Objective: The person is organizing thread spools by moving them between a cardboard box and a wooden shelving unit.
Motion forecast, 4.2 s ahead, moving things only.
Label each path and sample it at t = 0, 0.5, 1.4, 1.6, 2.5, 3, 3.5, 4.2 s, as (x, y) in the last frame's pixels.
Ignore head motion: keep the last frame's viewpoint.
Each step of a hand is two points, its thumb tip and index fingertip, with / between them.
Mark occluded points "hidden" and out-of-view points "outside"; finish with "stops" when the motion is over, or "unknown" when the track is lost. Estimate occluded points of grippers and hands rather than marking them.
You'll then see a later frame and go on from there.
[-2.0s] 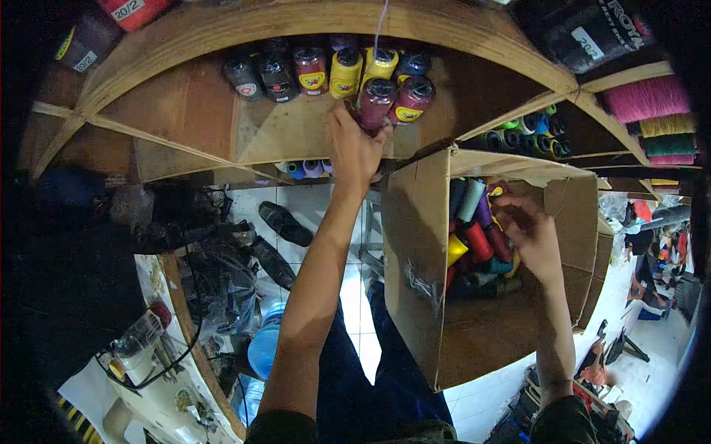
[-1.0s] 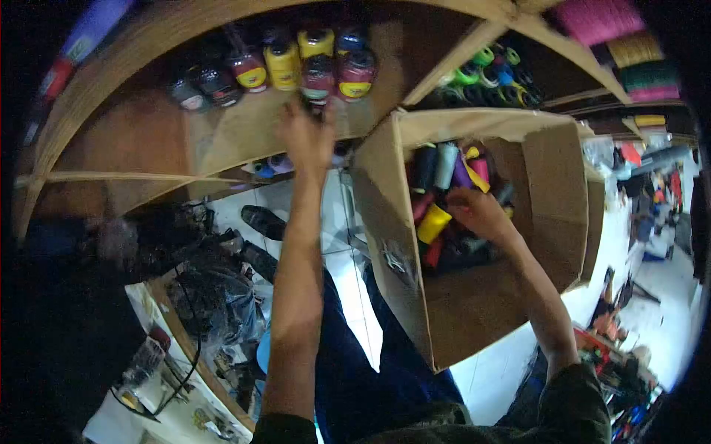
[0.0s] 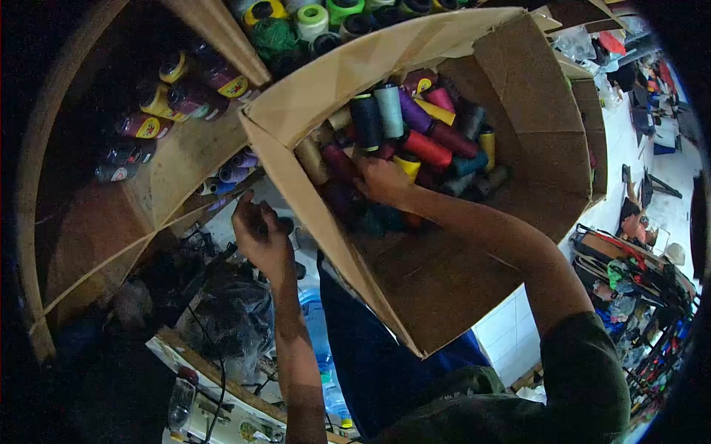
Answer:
wrapped maroon spool with yellow label: (420, 82) (420, 82) hidden hidden (411, 89) (455, 186) (193, 245) (178, 233)
dark navy spool with green core: (366, 121) (368, 105) (370, 137) stops
pale blue-gray spool: (389, 111) (393, 94) (328, 182) stops
left hand: (263, 205)/(250, 193) (263, 193)/(252, 181) (242, 202)/(235, 191) (243, 204)/(235, 195) (275, 179)/(255, 156) (439, 217)/(445, 140) (219, 278)/(146, 202) (163, 244)/(172, 219)
right hand: (363, 181)/(365, 169) (360, 118)/(395, 79) (402, 83)/(401, 78) (404, 85)/(403, 78) (423, 100)/(414, 71) (465, 221)/(439, 156) (431, 220)/(422, 209) (540, 140)/(481, 90)

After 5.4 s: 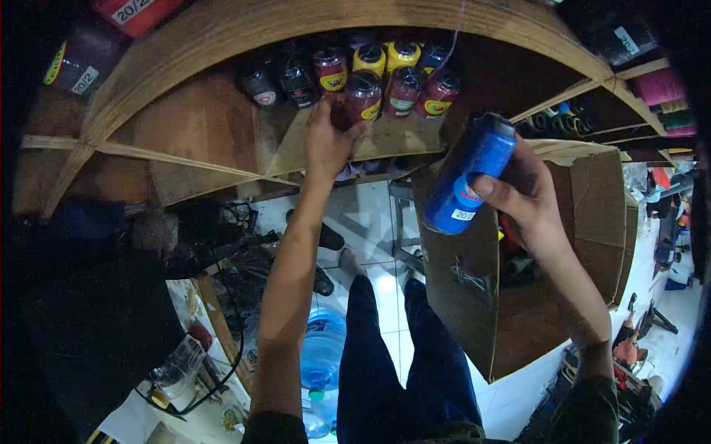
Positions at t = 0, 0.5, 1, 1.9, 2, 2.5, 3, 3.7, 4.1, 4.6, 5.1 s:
wrapped blue spool: (469, 174) (458, 170) (329, 104) stops
bright red spool: (513, 226) (513, 226) (513, 226) (513, 226) (511, 225) (504, 220) (541, 276) (562, 326) (424, 378) (105, 432) hidden
dark navy spool with green core: (482, 201) (482, 201) (482, 201) (482, 201) (482, 201) (482, 201) (482, 201) (482, 201) (494, 208) (514, 221) outside
left hand: (367, 125)/(343, 94) (362, 126)/(350, 95) (338, 131)/(302, 109) (338, 210)/(320, 194) (360, 254)/(345, 239) (369, 275)/(361, 259) (498, 317)/(501, 294) (568, 354)/(557, 314) (453, 401)/(404, 370) outside/(93, 410) unknown
right hand: (476, 187)/(475, 131) (456, 184)/(468, 113) (335, 122)/(322, 77) (508, 260)/(510, 229) (502, 242)/(508, 212) (499, 233)/(511, 207) (545, 296)/(555, 261) (557, 210)/(551, 195) (470, 210)/(458, 194) (507, 236)/(520, 206) unknown

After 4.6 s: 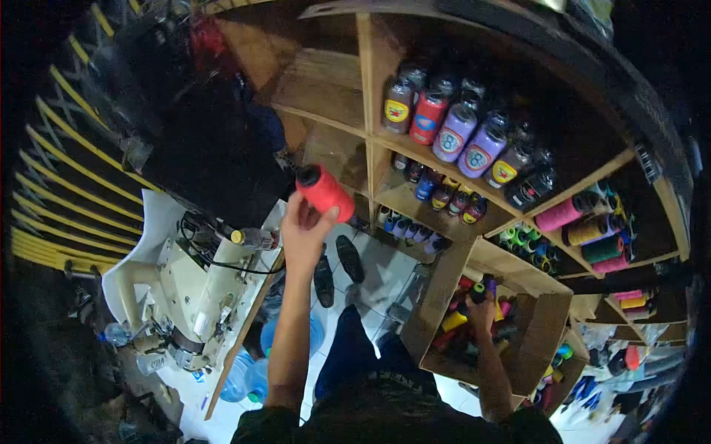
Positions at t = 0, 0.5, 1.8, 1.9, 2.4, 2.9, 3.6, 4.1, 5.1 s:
bright red spool: (325, 193) (360, 51) hidden hidden hidden hidden hidden hidden hidden
dark navy spool with green core: (478, 293) (422, 227) (300, 96) (289, 90) (368, 27) hidden hidden hidden hidden
purple spool: (490, 286) (490, 286) (490, 286) (490, 286) (490, 286) (490, 286) (490, 286) (493, 290) (479, 315)
left hand: (336, 210)/(317, 186) (362, 56)/(352, 45) (280, 115)/(282, 81) (291, 114)/(280, 80) (366, 35)/(358, 26) (387, 44)/(382, 41) (344, 145)/(351, 152) (481, 325)/(484, 323) (491, 318)/(488, 308)
right hand: (470, 297)/(485, 288) (433, 238)/(463, 219) (297, 105)/(328, 79) (288, 100)/(317, 74) (334, 126)/(350, 108) (368, 155)/(381, 138) (495, 305)/(496, 299) (489, 303)/(504, 299) (481, 322)/(482, 313)

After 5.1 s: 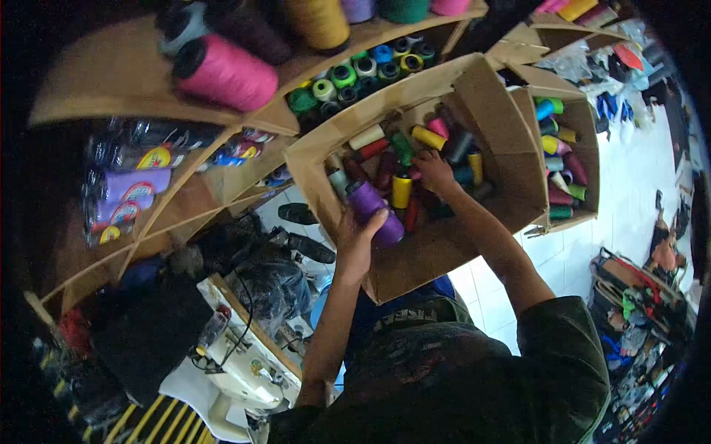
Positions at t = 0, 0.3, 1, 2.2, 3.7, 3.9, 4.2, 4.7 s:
purple spool: (374, 212) (332, 233) (89, 272) hidden hidden hidden hidden hidden
unwrapped maroon spool: (420, 170) (375, 194) (177, 315) (107, 304) hidden hidden hidden hidden
left hand: (382, 213)/(375, 197) (340, 240)/(329, 210) (91, 279)/(82, 289) (79, 220)/(73, 216) (83, 196)/(82, 197) (74, 267)/(72, 265) (185, 277)/(185, 281) (373, 220)/(376, 209)
right hand: (422, 173)/(415, 163) (424, 172)/(425, 157) (183, 328)/(167, 295) (115, 312)/(93, 291) (137, 290)/(138, 284) (167, 267)/(172, 260) (389, 164)/(388, 135) (432, 150)/(440, 132)

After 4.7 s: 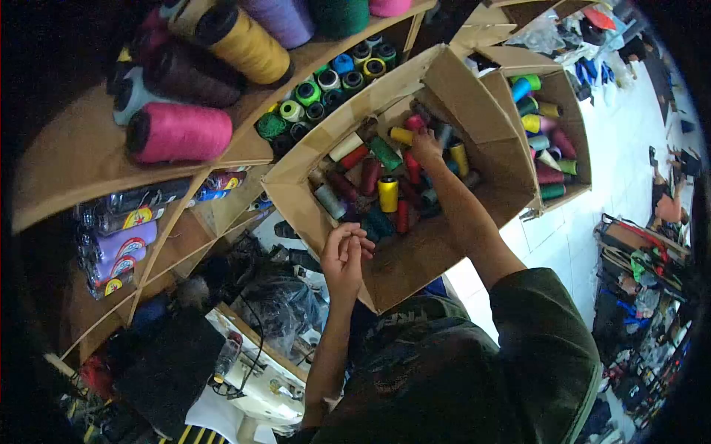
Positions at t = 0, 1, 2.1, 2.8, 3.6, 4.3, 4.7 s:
slim golden yellow spool: (403, 137) (370, 210) (312, 313) (317, 265) (262, 295) (95, 327) (69, 261)
dark gray spool: (442, 135) (442, 135) (442, 135) (442, 135) (340, 236) (189, 393) (171, 372)
left hand: (356, 237)/(357, 226) (406, 259)/(361, 177) (339, 356)/(266, 264) (306, 285)/(304, 252) (257, 313)/(244, 278) (95, 326)/(91, 327) (70, 259)/(67, 263)
right hand: (412, 150)/(417, 130) (424, 240)/(416, 175) (327, 355)/(310, 299) (448, 127)/(452, 126) (404, 166)/(400, 160) (189, 389)/(164, 356) (176, 371)/(154, 347)

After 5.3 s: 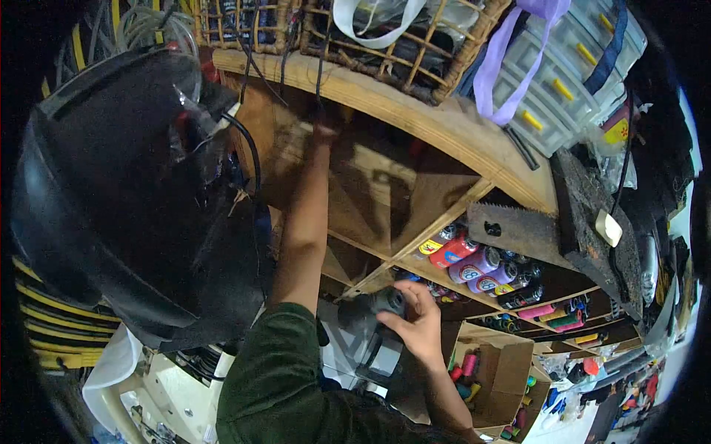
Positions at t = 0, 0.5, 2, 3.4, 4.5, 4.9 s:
dark gray spool: (371, 307) (331, 143) hidden hidden hidden hidden
thick bright yellow spool: (433, 380) (433, 380) (433, 380) (424, 357) (394, 141) (417, 152)
left hand: (342, 103)/(336, 100) (305, 155)/(322, 153) (445, 347)/(450, 349) (481, 379)/(478, 358) (405, 131)/(404, 106) (421, 142)/(420, 120)
right hand: (377, 316)/(396, 285) (334, 139)/(353, 120) (479, 371)/(477, 365) (412, 374)/(412, 364) (426, 387)/(419, 371) (422, 372)/(419, 360)

